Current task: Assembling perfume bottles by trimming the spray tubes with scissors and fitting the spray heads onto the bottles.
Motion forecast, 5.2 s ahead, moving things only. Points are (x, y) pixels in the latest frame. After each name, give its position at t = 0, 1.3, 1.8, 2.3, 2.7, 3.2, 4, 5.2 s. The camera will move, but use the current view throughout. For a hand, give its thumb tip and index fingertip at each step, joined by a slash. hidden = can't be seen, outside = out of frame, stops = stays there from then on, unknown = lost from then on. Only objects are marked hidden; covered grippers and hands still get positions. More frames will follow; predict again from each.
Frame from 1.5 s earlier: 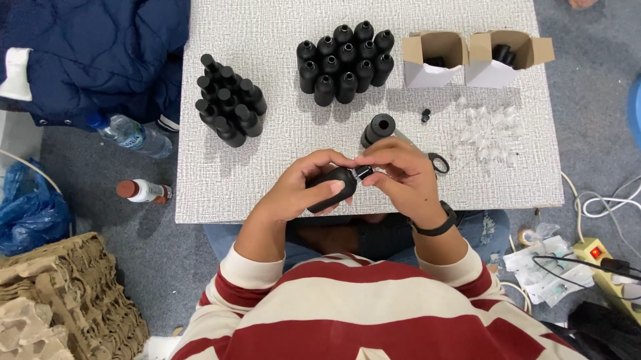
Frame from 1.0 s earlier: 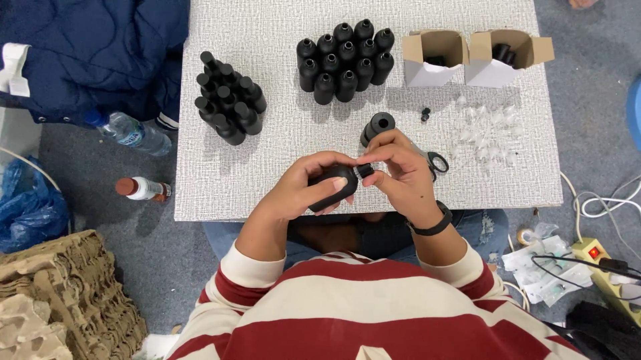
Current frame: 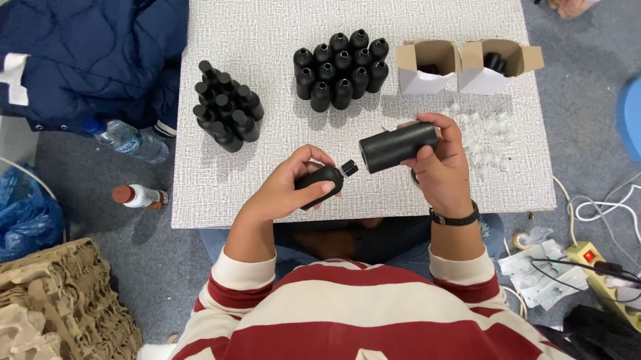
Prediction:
matte black perfume bottle: (320, 185) (325, 178) (331, 185) (331, 185) (330, 183) (329, 183) (328, 188) (338, 211)
black cylindrical pressing tool: (398, 146) (395, 185) (406, 194) (408, 191) (404, 191) (408, 194) (401, 192) (415, 208)
left hand: (327, 186)/(332, 166) (344, 198)/(337, 166) (351, 208)/(345, 174) (352, 207)/(348, 170) (351, 205)/(349, 167) (351, 204)/(349, 166) (349, 209)/(345, 173) (347, 231)/(347, 211)
right hand: (427, 145)/(423, 116) (374, 211)/(382, 162) (388, 212)/(397, 169) (387, 211)/(400, 168) (384, 209)/(398, 169) (384, 210)/(398, 169) (384, 210)/(387, 173) (397, 231)/(397, 188)

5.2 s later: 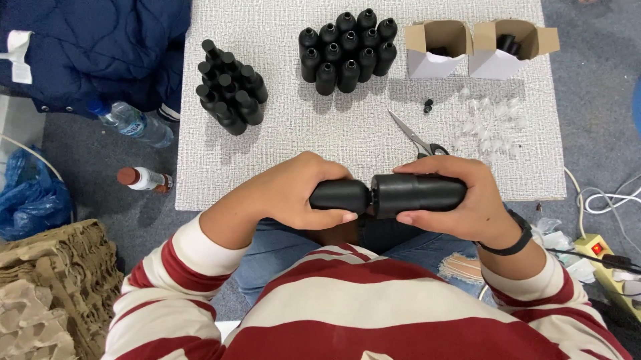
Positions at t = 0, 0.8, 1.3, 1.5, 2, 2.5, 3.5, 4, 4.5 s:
matte black perfume bottle: (340, 196) (339, 188) (339, 186) (337, 187) (338, 172) (341, 171) (342, 185) (355, 151) (348, 178)
black cylindrical pressing tool: (419, 194) (419, 188) (414, 183) (410, 185) (411, 171) (420, 177) (425, 187) (434, 163) (434, 185)
left hand: (348, 216)/(349, 197) (347, 214)/(347, 184) (346, 212)/(345, 179) (342, 212)/(342, 181) (345, 201)/(354, 159) (340, 182)/(351, 175) (344, 212)/(348, 181) (339, 149)/(348, 133) (356, 203)/(359, 170)
right hand: (400, 218)/(401, 173) (398, 207)/(403, 164) (397, 202)/(398, 164) (393, 204)/(395, 166) (395, 192)/(399, 151) (398, 202)/(409, 150) (407, 214)/(411, 163) (412, 194)/(428, 139) (417, 209)/(422, 160)

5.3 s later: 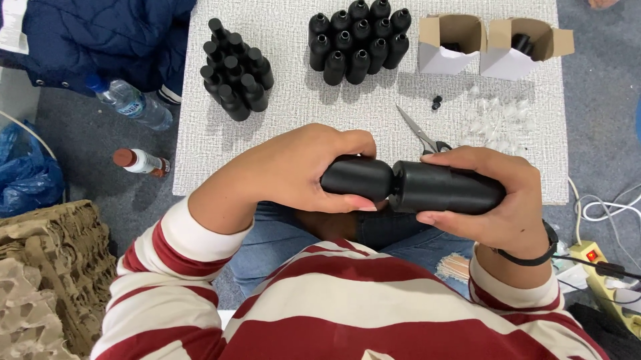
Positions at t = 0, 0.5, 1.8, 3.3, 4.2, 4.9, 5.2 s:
matte black perfume bottle: (358, 178) (344, 163) (358, 201) (359, 184) (366, 201) (366, 198) (363, 194)
black cylindrical pressing tool: (447, 190) (442, 171) (396, 137) stops
small black spray nozzle: (436, 105) (436, 105) (436, 105) (431, 132) (418, 168) stops
left hand: (367, 212)/(361, 171) (349, 183)/(351, 161) (345, 186)/(373, 208) (353, 189)/(381, 163) (358, 203)/(390, 185) (359, 193)/(385, 184) (358, 186)/(384, 180)
right hand: (426, 221)/(435, 163) (435, 198)/(435, 144) (379, 190)/(376, 184) (433, 143)/(445, 124) (437, 170)/(421, 156) (442, 165)/(420, 160) (437, 164)/(420, 158)

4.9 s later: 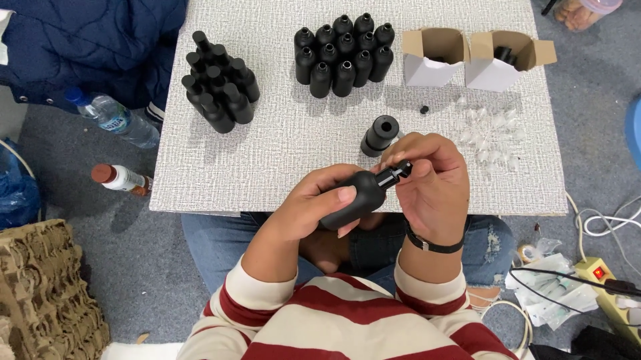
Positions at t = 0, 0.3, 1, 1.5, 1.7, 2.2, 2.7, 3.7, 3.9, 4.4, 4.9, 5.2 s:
matte black perfume bottle: (354, 199) (351, 195) (352, 195) (348, 194) (344, 192) (341, 191) (340, 195) (345, 192) (354, 190) (372, 162) (390, 131) (410, 128)
small black spray nozzle: (404, 168) (402, 166) (396, 164) (391, 162) (387, 161) (380, 162) (379, 167) (378, 163) (395, 159) (395, 124) (390, 96) (399, 106)
left hand: (346, 193)/(372, 184) (345, 187)/(371, 180) (346, 185)/(369, 182) (342, 181)/(364, 180) (339, 175)/(361, 179) (337, 169)/(355, 187) (338, 176)/(353, 194) (342, 173)/(358, 192) (348, 172)/(372, 181) (364, 149)/(381, 157) (373, 131)/(379, 124) (391, 131)/(381, 109)
right hand: (426, 161)/(405, 159) (421, 160)/(406, 157) (413, 160)/(402, 158) (389, 165)/(395, 158) (386, 167)/(389, 157) (400, 161)/(385, 163) (398, 166)/(382, 169) (397, 156)/(384, 162) (403, 163)/(397, 155) (394, 159)/(376, 129) (384, 156)/(399, 96) (398, 151)/(425, 107)

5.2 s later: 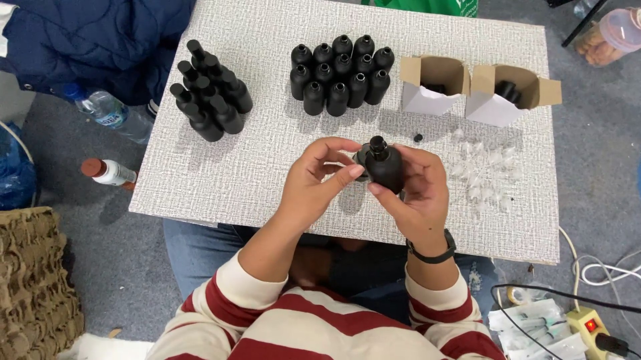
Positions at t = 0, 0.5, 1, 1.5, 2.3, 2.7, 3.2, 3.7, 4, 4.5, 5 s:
matte black perfume bottle: (384, 168) (382, 177) (357, 184) (364, 179) (373, 173) (376, 169) stops
small black spray nozzle: (378, 143) (351, 153) (346, 141) (339, 144) (329, 153) stops
left hand: (363, 169)/(356, 145) (350, 158)/(350, 140) (342, 150)/(341, 135) (335, 153)/(334, 145) (337, 165)/(334, 142) (340, 167)/(340, 143) (337, 169)/(335, 141) (338, 167)/(332, 135) (337, 166)/(330, 141) (337, 165)/(329, 137) (332, 160)/(332, 142)
right hand: (370, 189)/(400, 149) (368, 195)/(397, 159) (344, 222)/(375, 159) (354, 206)/(382, 159) (369, 198)/(396, 159) (397, 187)/(407, 159) (384, 194)/(411, 152) (391, 197)/(412, 154) (393, 191)/(413, 156) (386, 196)/(411, 159) (396, 189)/(413, 161)

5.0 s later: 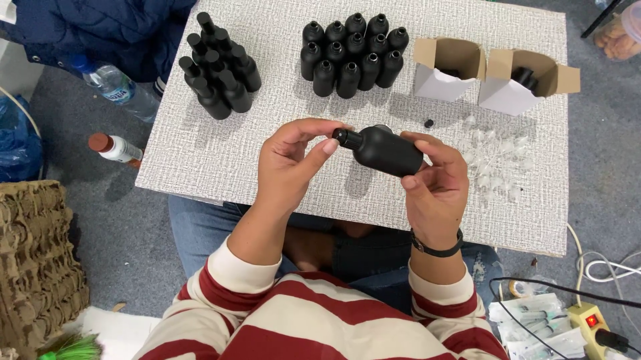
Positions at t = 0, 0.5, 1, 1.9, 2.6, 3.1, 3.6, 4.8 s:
matte black perfume bottle: (386, 151) (387, 150) (389, 153) (388, 152) (392, 150) stops
right hand: (405, 174)/(424, 145) (400, 176)/(426, 140) (394, 177)/(425, 138) (397, 176)/(428, 144) (418, 171)/(444, 129) (413, 169)/(437, 127) (413, 167)/(442, 128) (418, 168)/(433, 134)

